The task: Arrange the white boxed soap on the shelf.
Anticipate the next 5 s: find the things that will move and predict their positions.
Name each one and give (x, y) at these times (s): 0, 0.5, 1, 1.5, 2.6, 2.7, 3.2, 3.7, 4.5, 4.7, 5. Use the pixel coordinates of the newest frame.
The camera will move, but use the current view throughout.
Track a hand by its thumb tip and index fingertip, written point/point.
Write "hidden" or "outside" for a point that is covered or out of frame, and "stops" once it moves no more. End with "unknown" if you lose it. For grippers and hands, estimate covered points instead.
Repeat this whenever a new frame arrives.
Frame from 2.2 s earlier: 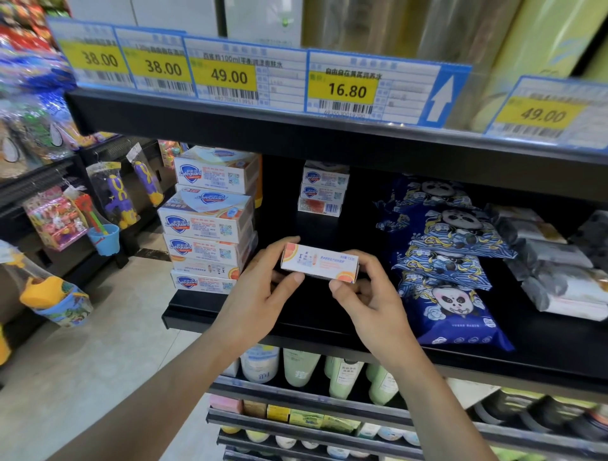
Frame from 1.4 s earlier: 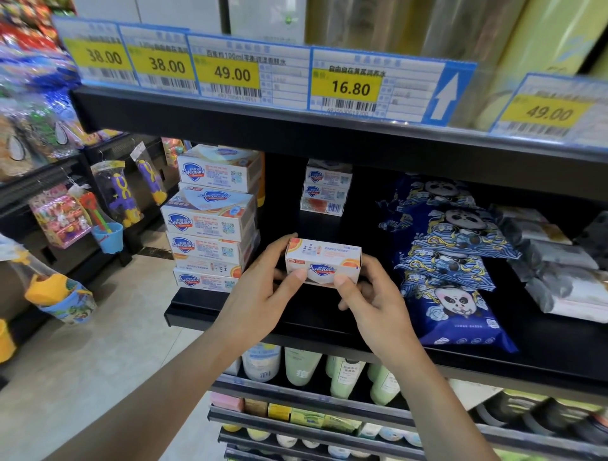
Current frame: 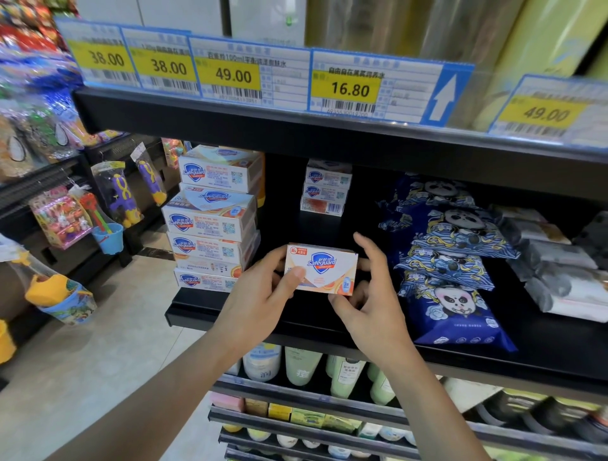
white Safeguard soap box: (321, 269) (321, 267) (319, 244) (239, 188) (213, 190) stops
white Safeguard soap box: (329, 173) (329, 173) (329, 173) (329, 173) (329, 173) (329, 173) (329, 173) (319, 171) (319, 179) (314, 199) (317, 252)
left hand: (300, 269)/(301, 250) (299, 267)/(300, 244) (271, 283)/(289, 270) (263, 312)/(274, 302) (300, 292)/(306, 284) (299, 292)/(307, 285) (300, 292)/(307, 283) (300, 291)/(306, 283) (300, 291)/(306, 281) (302, 291)/(305, 259) (300, 281)/(274, 219)
right hand: (333, 294)/(356, 236) (331, 293)/(347, 244) (330, 273)/(347, 236) (251, 207)/(277, 169) (320, 204)/(336, 177) (324, 205)/(338, 171) (336, 195)/(338, 177) (339, 186)/(332, 170) (334, 198)/(337, 167) (332, 217)/(330, 182) (334, 272)/(335, 233)

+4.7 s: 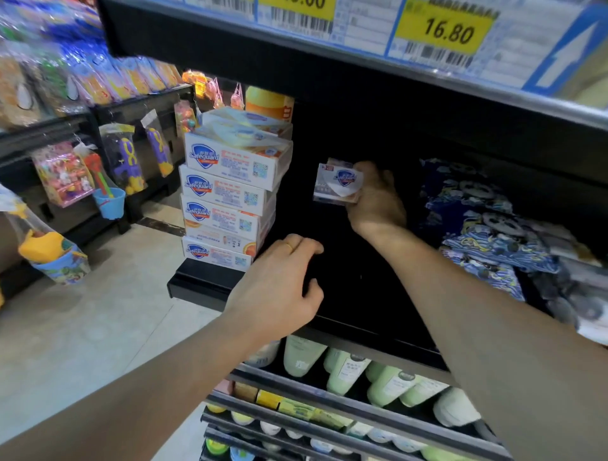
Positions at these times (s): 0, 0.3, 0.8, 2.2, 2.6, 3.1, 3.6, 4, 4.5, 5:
white Safeguard soap box: (339, 183) (341, 239) (354, 261) (349, 258) (351, 261) (353, 262) (352, 261) (349, 261) (352, 251) (354, 246)
left hand: (316, 278)/(323, 245) (314, 268)/(297, 197) (312, 274)/(318, 229) (314, 276)/(313, 214) (314, 274)/(319, 218) (314, 280)/(318, 224) (315, 274)/(316, 213) (317, 274)/(318, 208) (316, 265)/(320, 226) (323, 253)/(323, 223)
right hand: (353, 205)/(355, 168) (351, 263)/(358, 221) (350, 285)/(371, 234) (344, 286)/(370, 239) (345, 284)/(371, 237) (347, 284)/(371, 238) (346, 283)/(369, 239) (347, 283)/(366, 239) (354, 263)/(375, 231) (353, 264)/(363, 241)

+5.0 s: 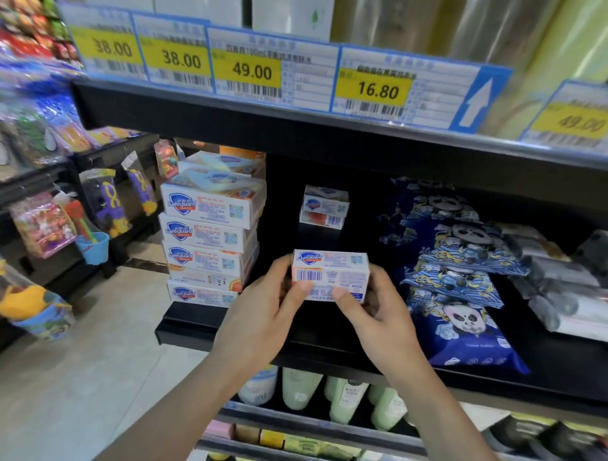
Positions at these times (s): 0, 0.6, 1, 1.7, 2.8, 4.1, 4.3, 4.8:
left hand: (307, 282)/(305, 252) (321, 307)/(297, 232) (311, 303)/(302, 250) (311, 303)/(301, 250) (304, 300)/(306, 252) (304, 289)/(304, 255) (305, 287)/(305, 254) (304, 280)/(305, 249)
right hand: (337, 289)/(345, 265) (339, 288)/(346, 271) (337, 289)/(345, 268) (348, 306)/(353, 253) (353, 300)/(355, 262) (358, 292)/(358, 249) (356, 289)/(358, 252) (355, 282)/(357, 259)

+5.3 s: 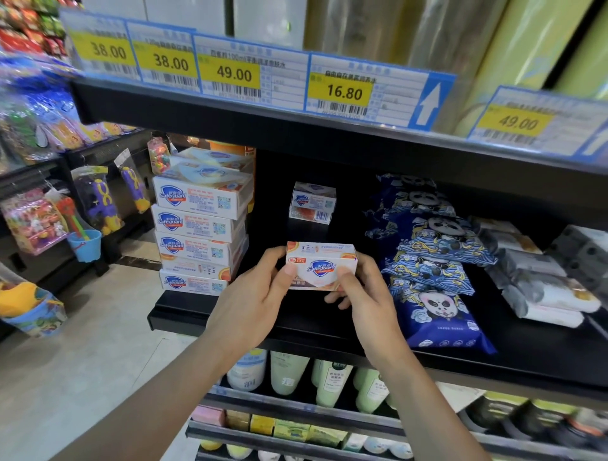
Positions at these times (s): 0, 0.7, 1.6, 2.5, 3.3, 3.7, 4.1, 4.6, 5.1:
white Safeguard soap box: (321, 266) (313, 268) (315, 270) (312, 267) (281, 228) (268, 233) stops
left hand: (292, 263)/(292, 247) (299, 270)/(282, 237) (302, 295)/(292, 242) (299, 282)/(284, 233) (288, 296)/(295, 282) (288, 297)/(296, 283) (287, 298)/(295, 284) (286, 296)/(293, 281) (292, 289)/(284, 244)
right hand: (341, 269)/(337, 254) (336, 268)/(329, 266) (331, 274)/(341, 244) (322, 291)/(334, 252) (289, 243)/(301, 218) (282, 246)/(290, 215) (300, 205)/(322, 187) (306, 211)/(319, 189) (321, 219)/(325, 188)

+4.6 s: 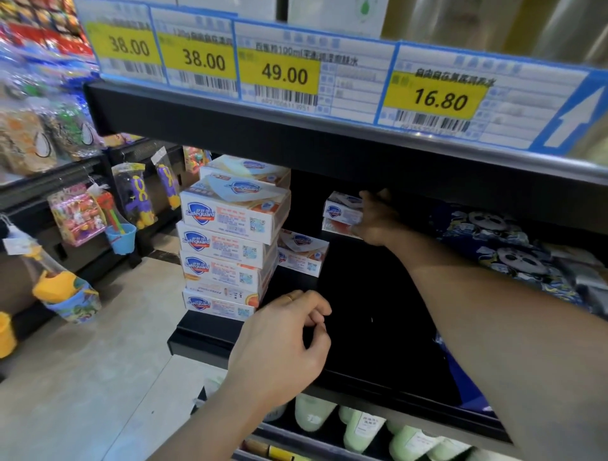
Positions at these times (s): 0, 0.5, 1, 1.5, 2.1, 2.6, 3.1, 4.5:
white Safeguard soap box: (344, 208) (348, 214) (346, 313) (341, 311) (351, 308) (352, 308) (353, 308) (354, 299)
left hand: (321, 329)/(329, 311) (329, 324)/(322, 268) (332, 330)/(309, 247) (325, 330)/(317, 276) (323, 327)/(322, 283) (326, 332)/(322, 281) (326, 336)/(330, 273) (333, 321)/(321, 255)
right hand: (345, 226)/(359, 201) (362, 237)/(367, 202) (361, 348)/(360, 295) (363, 347)/(376, 293) (367, 343)/(380, 292) (368, 344)/(381, 293) (368, 344)/(381, 294) (363, 330)/(375, 275)

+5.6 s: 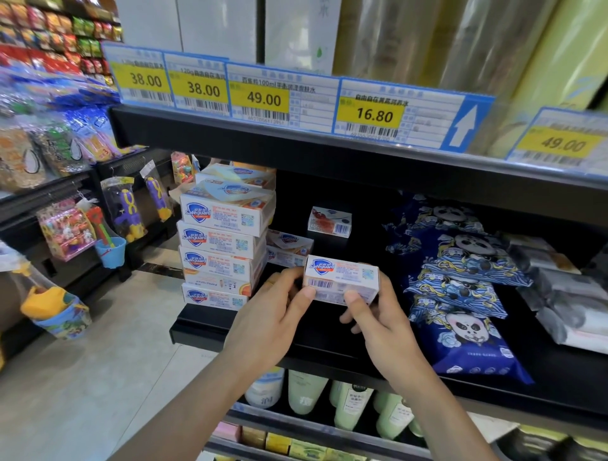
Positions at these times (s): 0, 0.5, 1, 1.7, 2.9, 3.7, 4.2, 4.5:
left hand: (312, 287)/(313, 270) (318, 295)/(311, 273) (314, 289)/(311, 275) (313, 287)/(311, 264) (326, 312)/(314, 264) (318, 291)/(312, 278) (316, 287)/(312, 264) (322, 298)/(301, 251)
right hand: (352, 294)/(353, 266) (349, 293)/(357, 267) (337, 311)/(366, 254) (339, 311)/(358, 262) (344, 319)/(359, 263) (343, 312)/(355, 260) (341, 304)/(347, 280) (342, 301)/(345, 279)

